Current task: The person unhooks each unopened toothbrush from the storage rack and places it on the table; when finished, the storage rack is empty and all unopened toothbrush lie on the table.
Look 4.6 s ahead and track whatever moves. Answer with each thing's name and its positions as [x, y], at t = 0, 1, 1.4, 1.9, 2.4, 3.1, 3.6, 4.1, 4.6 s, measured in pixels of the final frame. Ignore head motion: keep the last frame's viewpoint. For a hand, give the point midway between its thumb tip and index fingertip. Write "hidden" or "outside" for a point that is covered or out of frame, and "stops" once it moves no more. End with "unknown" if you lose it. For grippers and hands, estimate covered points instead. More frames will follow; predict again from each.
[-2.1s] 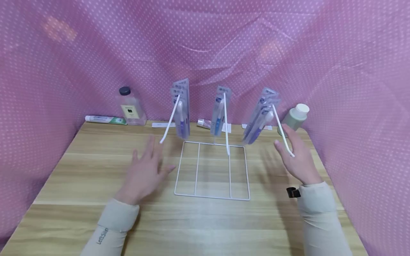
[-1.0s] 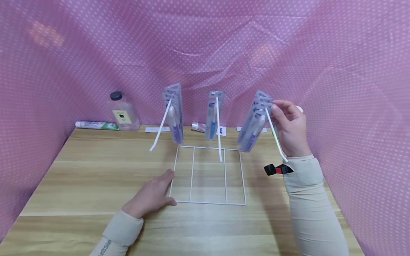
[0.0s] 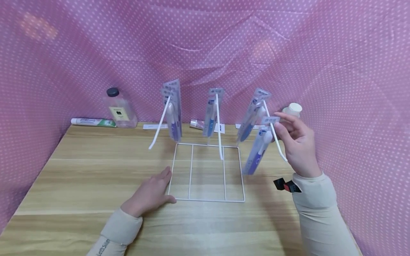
packaged purple toothbrush: [259, 147] [271, 171] [277, 180] [300, 185] [290, 182] [280, 182] stops
right hand: [271, 119] [282, 145] [293, 154] [312, 152] [289, 147] [273, 154] stops

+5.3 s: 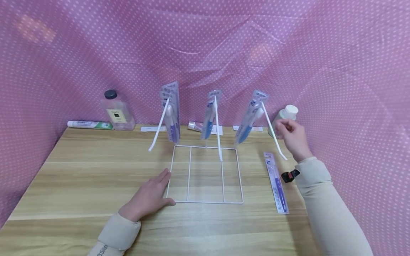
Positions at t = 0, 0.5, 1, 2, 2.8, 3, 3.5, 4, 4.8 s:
packaged blue toothbrush: [250, 120] [250, 120] [250, 120] [258, 145] [262, 156] [262, 160] [265, 171] [267, 180] [288, 188]
right hand: [271, 124] [272, 92] [266, 97] [266, 116] [270, 126] [271, 130] [276, 141] [282, 152] [306, 156]

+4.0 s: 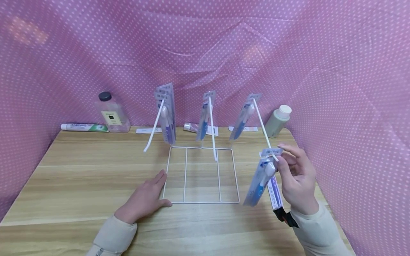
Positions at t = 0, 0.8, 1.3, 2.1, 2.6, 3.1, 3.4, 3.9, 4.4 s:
packaged blue toothbrush: [262, 178] [282, 187] [301, 195] [293, 178] [287, 181] [285, 182] [284, 181] [283, 182] [283, 185]
right hand: [276, 150] [299, 154] [305, 151] [285, 145] [277, 150] [274, 152] [274, 152] [275, 156] [276, 149]

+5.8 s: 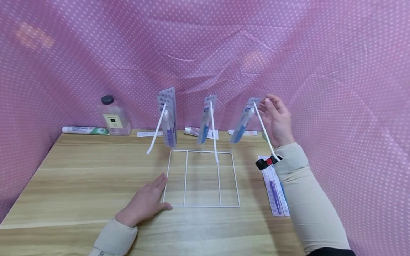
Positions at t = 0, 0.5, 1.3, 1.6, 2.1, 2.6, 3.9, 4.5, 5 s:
packaged blue toothbrush: [245, 121] [244, 125] [256, 150] [257, 159] [263, 179] [269, 188] [303, 183] stops
right hand: [262, 98] [255, 102] [259, 119] [263, 127] [270, 146] [275, 153] [307, 146] [301, 148] [296, 151]

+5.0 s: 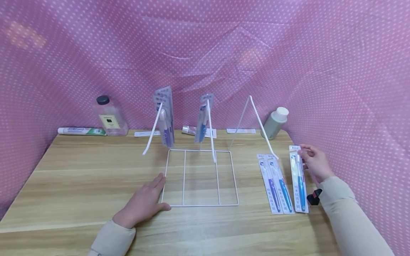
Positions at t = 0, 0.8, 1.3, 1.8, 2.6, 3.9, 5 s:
packaged blue toothbrush: [299, 179] [291, 181] [291, 181] [291, 182] [291, 182] [288, 180] [288, 180]
right hand: [295, 149] [283, 153] [281, 154] [281, 155] [280, 154] [222, 88] [208, 98]

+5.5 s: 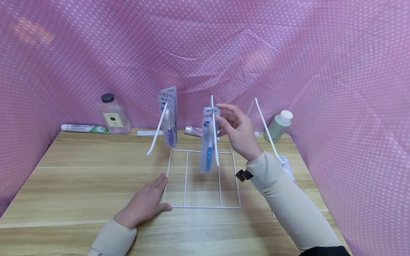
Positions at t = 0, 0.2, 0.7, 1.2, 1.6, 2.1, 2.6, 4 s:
packaged blue toothbrush: [209, 139] [208, 146] [212, 163] [217, 180] [220, 184] [221, 194] [236, 220] [302, 177]
right hand: [214, 113] [215, 120] [215, 138] [218, 148] [219, 155] [222, 168] [227, 188] [297, 146]

